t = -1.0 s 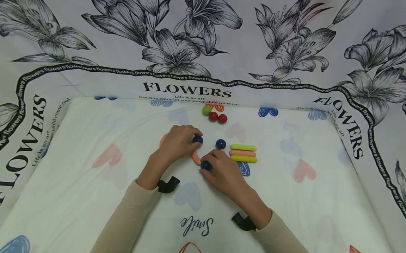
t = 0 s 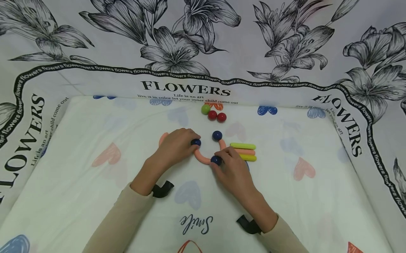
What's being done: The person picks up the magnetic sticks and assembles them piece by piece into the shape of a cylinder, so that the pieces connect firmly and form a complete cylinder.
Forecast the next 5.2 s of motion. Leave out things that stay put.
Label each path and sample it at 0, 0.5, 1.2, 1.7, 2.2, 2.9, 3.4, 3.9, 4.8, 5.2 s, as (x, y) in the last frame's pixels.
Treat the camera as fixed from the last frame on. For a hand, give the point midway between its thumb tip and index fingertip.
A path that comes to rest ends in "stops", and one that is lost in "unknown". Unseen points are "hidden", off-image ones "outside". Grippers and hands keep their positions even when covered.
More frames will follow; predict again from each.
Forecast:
left hand: (194, 144) (193, 151) (192, 157) (191, 156) (161, 137) (157, 140) (156, 139) (155, 139) (156, 141) (153, 139)
right hand: (207, 162) (211, 161) (213, 161) (215, 163) stops

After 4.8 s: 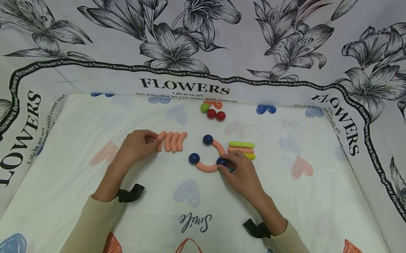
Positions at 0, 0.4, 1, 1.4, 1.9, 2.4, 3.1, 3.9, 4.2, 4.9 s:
curved peach magnetic stick: (160, 139) (156, 138) (158, 133) (171, 130) (192, 139) (194, 142) (194, 144) stops
left hand: (155, 140) (152, 138) (154, 131) (168, 129) (188, 137) (190, 139) (192, 142) (194, 145) stops

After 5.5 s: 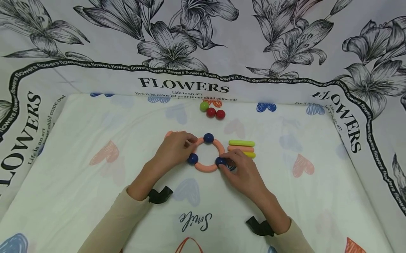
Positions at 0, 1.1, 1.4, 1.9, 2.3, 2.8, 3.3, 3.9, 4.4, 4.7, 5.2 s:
straight yellow magnetic stick: (249, 155) (249, 155) (249, 155) (241, 154) (240, 156) (238, 159) (236, 154) (215, 144) (198, 142) (193, 146) (192, 149)
left hand: (194, 144) (192, 159) (191, 160) (191, 160) (191, 159) (191, 159) (191, 159) (191, 160) stops
right hand: (215, 164) (218, 162) (228, 156) (234, 157) (234, 159) (230, 160) (227, 154) (209, 147) (193, 145) (188, 149) (186, 151)

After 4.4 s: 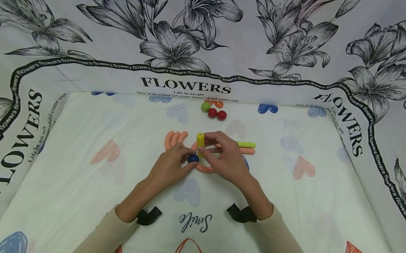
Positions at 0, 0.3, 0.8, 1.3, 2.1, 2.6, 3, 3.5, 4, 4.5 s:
straight yellow magnetic stick: (200, 143) (195, 148) (194, 150) stops
right hand: (194, 146) (189, 149) (188, 152) (188, 153) (188, 153) (187, 154) (188, 154) (188, 153) (197, 151) (225, 151)

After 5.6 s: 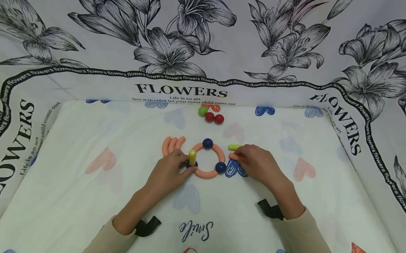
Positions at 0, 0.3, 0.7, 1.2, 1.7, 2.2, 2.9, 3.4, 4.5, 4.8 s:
straight peach magnetic stick: (239, 158) (236, 157) (235, 152) (222, 140) (213, 132) (210, 133) stops
right hand: (229, 157) (226, 156) (225, 151) (213, 139) (207, 131) (205, 130) (205, 132) (204, 134) (219, 139) (229, 142)

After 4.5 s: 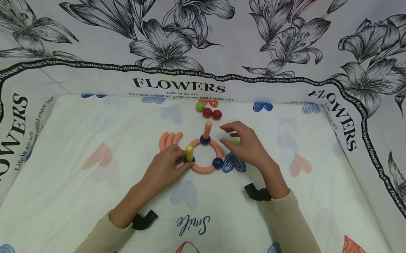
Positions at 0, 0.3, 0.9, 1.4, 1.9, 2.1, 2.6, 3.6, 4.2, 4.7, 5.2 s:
straight lime green magnetic stick: (237, 142) (237, 142) (238, 144) (237, 144) (236, 145) (236, 144) (236, 144) (235, 144) (234, 144) (226, 145) (222, 158)
right hand: (217, 136) (226, 139) (230, 143) (229, 144) (228, 144) (229, 144) (229, 143) (228, 144) (226, 143) (221, 145) (217, 157)

